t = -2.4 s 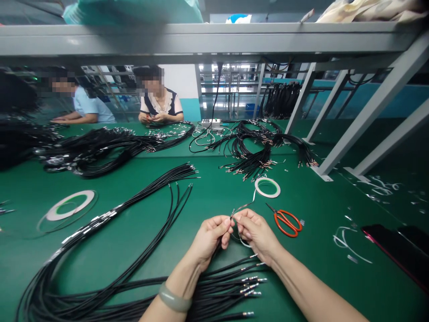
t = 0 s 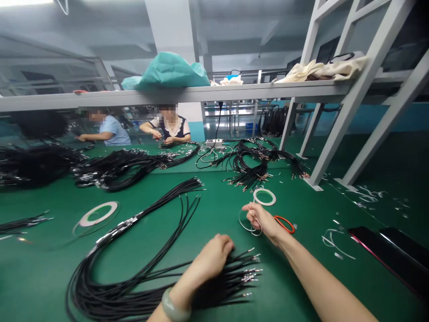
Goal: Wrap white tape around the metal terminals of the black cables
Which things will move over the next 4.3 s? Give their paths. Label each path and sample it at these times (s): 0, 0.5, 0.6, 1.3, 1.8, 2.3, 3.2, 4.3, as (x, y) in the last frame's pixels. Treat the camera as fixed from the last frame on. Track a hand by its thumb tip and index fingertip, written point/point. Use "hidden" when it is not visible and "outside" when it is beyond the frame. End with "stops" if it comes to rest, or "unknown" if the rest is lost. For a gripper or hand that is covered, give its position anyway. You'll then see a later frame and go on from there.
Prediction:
white tape strip: (241, 221) (234, 235) (231, 233) (227, 228) stops
left hand: (237, 244)/(238, 252) (226, 257)/(228, 256) (222, 235)/(224, 234) (223, 225)/(229, 220) (221, 225)/(225, 224) (223, 225)/(228, 222) (224, 226)/(228, 222) (224, 224)/(227, 229)
right hand: (248, 205)/(242, 210) (229, 222)/(229, 227) (229, 222)/(228, 227) (229, 226)/(225, 227) (228, 228)/(226, 226) (229, 229)/(229, 218) (229, 231)/(228, 215) (229, 228)/(224, 228)

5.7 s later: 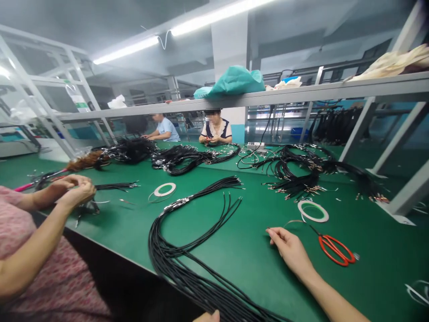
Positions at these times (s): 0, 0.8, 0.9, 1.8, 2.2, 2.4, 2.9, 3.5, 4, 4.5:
white tape strip: (288, 224) (287, 224) (287, 224) (269, 217) (272, 217) (271, 221) (274, 210) (274, 216) (270, 224) (274, 227)
black cable with metal terminal: hidden (236, 206) (236, 206) (236, 206) (252, 211) (254, 213) (256, 217) (255, 223) (257, 219) (251, 219)
right hand: (271, 232)/(268, 236) (271, 230)/(269, 236) (271, 229)/(269, 235) (267, 215)/(264, 221) (276, 207)/(273, 210) (273, 209)/(270, 213) (270, 212)/(268, 216) (267, 218)/(267, 222) (279, 216)/(273, 217) (278, 217)/(273, 217)

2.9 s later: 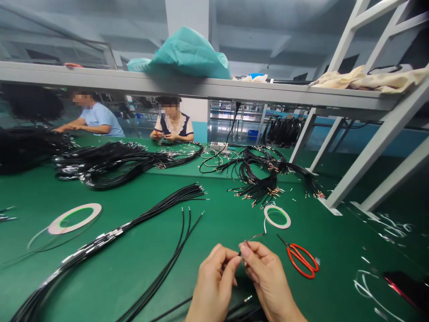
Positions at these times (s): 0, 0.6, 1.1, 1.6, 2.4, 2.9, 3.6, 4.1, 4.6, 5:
white tape strip: (249, 240) (249, 245) (244, 258) (249, 261) (254, 239) (254, 242) stops
left hand: (239, 256)/(241, 270) (235, 259)/(239, 272) (235, 261)/(240, 250) (232, 253)/(236, 243) (237, 255)/(242, 250) (237, 258)/(234, 250) (237, 260)/(242, 258) (238, 259)/(242, 253) stops
right hand: (245, 247)/(241, 249) (241, 253)/(239, 255) (255, 246)/(246, 244) (253, 247)/(246, 244) (251, 250)/(245, 257) (243, 256)/(236, 259) (243, 254)/(236, 260) (243, 255)/(234, 255) (244, 255)/(235, 251) (244, 256)/(236, 252)

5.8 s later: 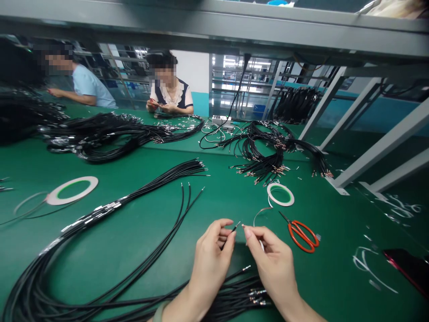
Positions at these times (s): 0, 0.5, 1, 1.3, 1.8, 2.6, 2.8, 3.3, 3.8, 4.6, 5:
left hand: (234, 233)/(234, 224) (235, 234)/(226, 224) (234, 235)/(233, 224) (235, 238)/(238, 230) (235, 238)/(242, 231) (241, 232)/(238, 228) (240, 228)/(238, 231) (238, 230)/(235, 224) (236, 228)/(235, 229) (242, 228)/(239, 235) (240, 228)/(239, 241)
right hand: (247, 234)/(241, 229) (244, 237)/(237, 229) (244, 235)/(238, 234) (244, 235)/(237, 233) (243, 232)/(238, 235) (241, 231)/(234, 232) (240, 234)/(233, 233) (240, 231)/(236, 231) stops

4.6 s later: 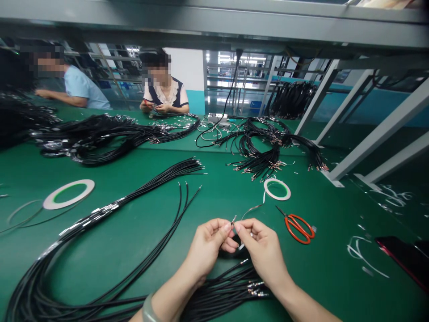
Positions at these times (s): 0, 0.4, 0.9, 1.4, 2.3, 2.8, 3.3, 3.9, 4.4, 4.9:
white tape strip: (245, 215) (243, 214) (242, 215) (242, 214) (240, 213) (242, 216) (244, 216) (244, 216) (242, 224) (233, 230)
black cable with metal terminal: (226, 234) (225, 238) (224, 235) (225, 233) (223, 243) (224, 229) (226, 230) (241, 282) (234, 279) (234, 279)
left hand: (238, 224)/(235, 231) (236, 224)/(236, 237) (239, 228)/(230, 229) (237, 225)/(233, 230) (235, 223)/(239, 236) (233, 228)/(231, 223) (235, 228)/(225, 223) (253, 302)/(249, 295) (226, 224)/(229, 217) (223, 222)/(230, 228)
right hand: (237, 226)/(234, 228) (238, 224)/(234, 229) (236, 224)/(234, 229) (237, 225)/(234, 228) (238, 221)/(237, 229) (247, 215)/(243, 216) (239, 221)/(243, 212) (246, 215)/(242, 207) (237, 224)/(235, 228) (231, 232)/(228, 220)

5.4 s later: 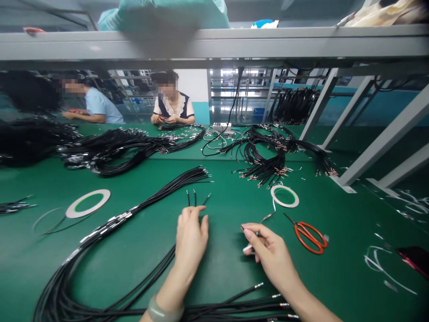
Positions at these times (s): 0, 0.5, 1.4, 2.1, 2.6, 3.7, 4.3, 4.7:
white tape strip: (249, 246) (264, 247) (261, 246) (262, 246) (261, 253) (261, 257) (259, 257) (257, 257)
black cable with metal terminal: (203, 205) (232, 227) (237, 239) (237, 238) (237, 235) (240, 235) (238, 235) (236, 234)
left hand: (208, 216)/(208, 208) (233, 226)/(236, 226) (243, 234)/(241, 244) (243, 238)/(244, 239) (242, 235)/(242, 237) (241, 240)/(247, 232) (242, 239)/(249, 228) (240, 235)/(245, 227)
right hand: (248, 231)/(242, 231) (257, 220)/(254, 225) (253, 224)/(257, 229) (248, 229)/(256, 234) (247, 228)/(254, 234) (251, 229)/(250, 241) (249, 229)/(248, 239) (248, 230)/(245, 237)

